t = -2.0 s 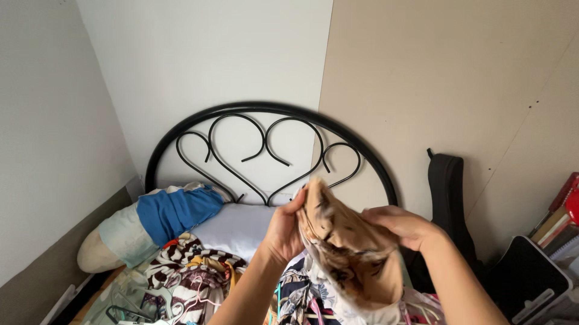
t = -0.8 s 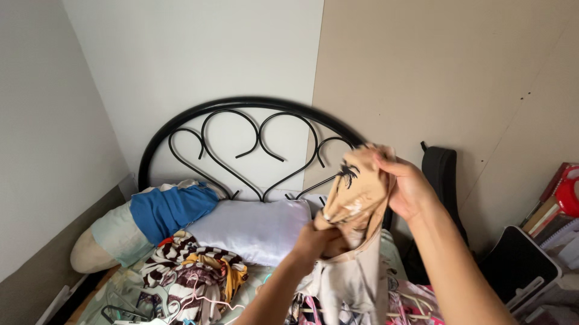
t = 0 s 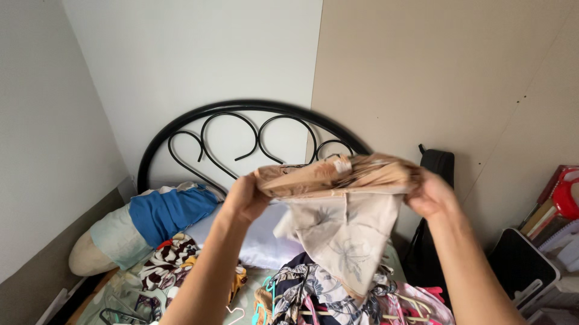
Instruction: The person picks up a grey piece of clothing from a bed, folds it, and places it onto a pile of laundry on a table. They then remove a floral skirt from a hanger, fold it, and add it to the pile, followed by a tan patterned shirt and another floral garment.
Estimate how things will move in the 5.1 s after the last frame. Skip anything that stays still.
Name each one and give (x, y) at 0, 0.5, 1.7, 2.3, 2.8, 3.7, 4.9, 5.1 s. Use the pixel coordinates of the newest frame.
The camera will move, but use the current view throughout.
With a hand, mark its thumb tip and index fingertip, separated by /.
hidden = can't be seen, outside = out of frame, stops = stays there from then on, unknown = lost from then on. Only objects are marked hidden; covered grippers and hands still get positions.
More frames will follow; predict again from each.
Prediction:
tan palm-print shirt dress: (342, 208) (360, 217) (328, 259) (356, 286) (356, 267) (360, 256) (376, 273) (353, 270)
left hand: (265, 176)/(279, 168) (285, 218)/(287, 219) (276, 246)/(261, 233) (332, 291)/(327, 287) (294, 235)/(288, 234) (335, 255)/(341, 239) (334, 207)/(340, 218) (346, 187)/(351, 191)
right hand: (412, 164)/(399, 159) (411, 162)/(400, 160) (381, 216)/(373, 213) (401, 263)/(393, 262) (447, 226)/(439, 220) (389, 195)/(378, 196) (443, 208)/(434, 214) (407, 224)/(413, 221)

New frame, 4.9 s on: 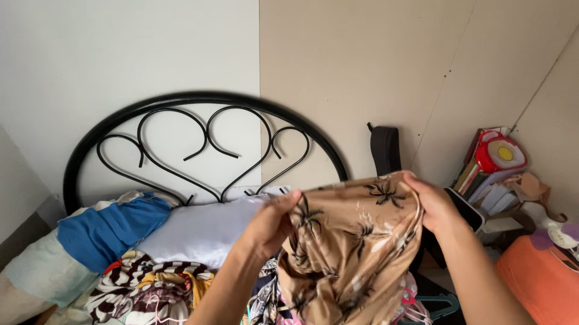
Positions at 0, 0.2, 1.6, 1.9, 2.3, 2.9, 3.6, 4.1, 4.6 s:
tan palm-print shirt dress: (351, 248) (331, 252) (323, 244) (295, 230) (304, 241) (301, 223) (308, 251) (327, 259) (336, 219)
left hand: (301, 193)/(309, 203) (310, 172)/(315, 175) (325, 212)/(329, 212) (278, 177)/(283, 180) (273, 218)/(269, 211) (289, 140)/(308, 144) (242, 214)/(242, 216) (352, 239)/(355, 217) (299, 158)/(294, 143)
right hand: (399, 174)/(392, 181) (371, 195)/(376, 191) (336, 183)/(336, 157) (342, 226)/(344, 227) (388, 168)/(383, 167) (322, 247)/(317, 241) (395, 202)/(388, 205) (376, 188)/(357, 181) (370, 165)/(367, 144)

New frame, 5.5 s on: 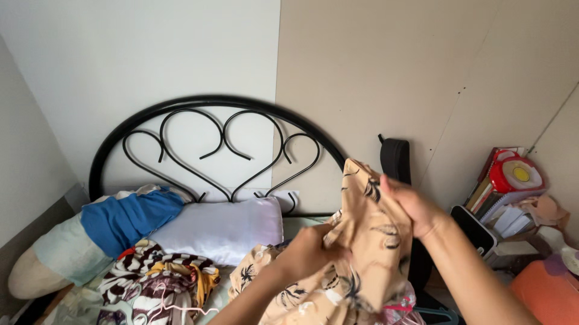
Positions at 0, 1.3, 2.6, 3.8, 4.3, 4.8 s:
tan palm-print shirt dress: (348, 257) (354, 229) (296, 258) (298, 176) (321, 183) (337, 277)
left hand: (346, 249)/(340, 226) (280, 147)/(303, 165) (277, 170)/(291, 166) (123, 133)/(123, 130) (104, 132)/(105, 126) (195, 201)/(202, 204)
right hand: (380, 174)/(360, 179) (429, 124)/(423, 125) (318, 260)/(325, 243) (449, 87)/(446, 77) unknown

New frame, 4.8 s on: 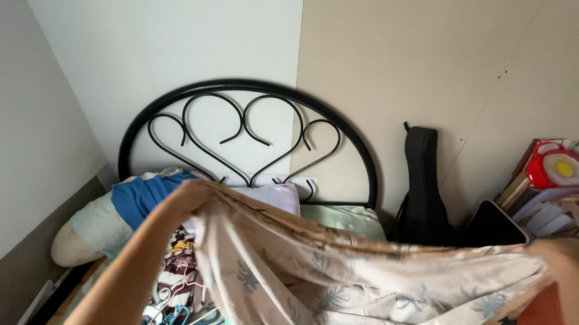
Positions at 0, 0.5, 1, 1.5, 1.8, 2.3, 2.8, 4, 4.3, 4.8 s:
tan palm-print shirt dress: (353, 275) (335, 249) (433, 194) (368, 153) (372, 221) (344, 277) (349, 283) (241, 153) (263, 167) (322, 271)
left hand: (216, 189)/(223, 192) (336, 206)/(332, 180) (278, 234)/(273, 234) (212, 66)/(210, 52) (239, 146)/(239, 139) (350, 220)/(361, 197) (300, 322)/(298, 299) outside (85, 89)/(83, 118) (260, 246)/(265, 247)
right hand: (521, 200)/(534, 192) (364, 194)/(355, 192) (557, 77)/(523, 77) unknown

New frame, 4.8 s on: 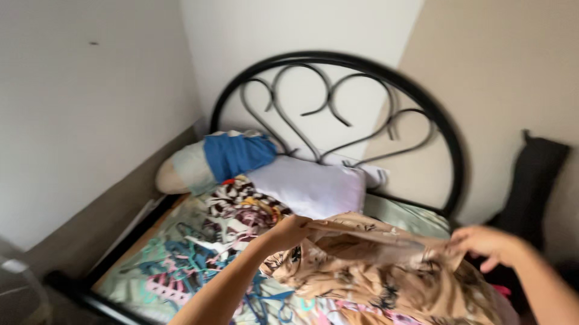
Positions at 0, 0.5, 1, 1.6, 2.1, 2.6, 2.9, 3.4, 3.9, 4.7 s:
tan palm-print shirt dress: (371, 271) (384, 269) (383, 153) (133, 170) (49, 242) (49, 245) (73, 223) (39, 215) (22, 220) (71, 212)
left hand: (312, 227)/(316, 229) (330, 210)/(330, 210) (262, 97)/(262, 98) outside outside outside (11, 138)/(40, 152) (71, 103)/(94, 117) (98, 149)/(70, 87) (69, 116)/(73, 93)
right hand: (450, 248)/(449, 244) (476, 245)/(475, 246) (529, 28)/(531, 15) outside (220, 114)/(212, 111) (231, 171)/(233, 168) (178, 114)/(180, 120) (47, 153)/(64, 132) (103, 122)/(81, 107) (139, 147)/(144, 144)

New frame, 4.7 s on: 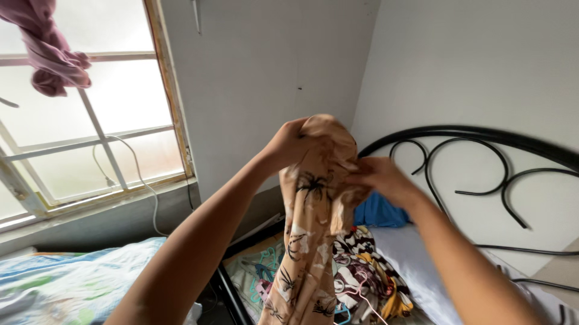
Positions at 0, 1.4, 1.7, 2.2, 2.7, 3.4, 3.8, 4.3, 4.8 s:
tan palm-print shirt dress: (312, 217) (305, 231) (276, 227) (184, 172) (123, 143) outside (74, 249) (73, 261) (63, 213)
left hand: (319, 140)/(323, 124) (270, 144)/(302, 151) (245, 123)/(254, 134) (142, 155)/(144, 153) (82, 125)/(128, 120) outside outside (16, 241)/(18, 237) (0, 204)/(8, 193)
right hand: (348, 177)/(347, 174) (331, 156)/(312, 171) (296, 157)/(286, 167) (195, 34)/(187, 49) outside outside (136, 198)/(124, 199) (17, 257)/(10, 234) (69, 153)/(63, 154)

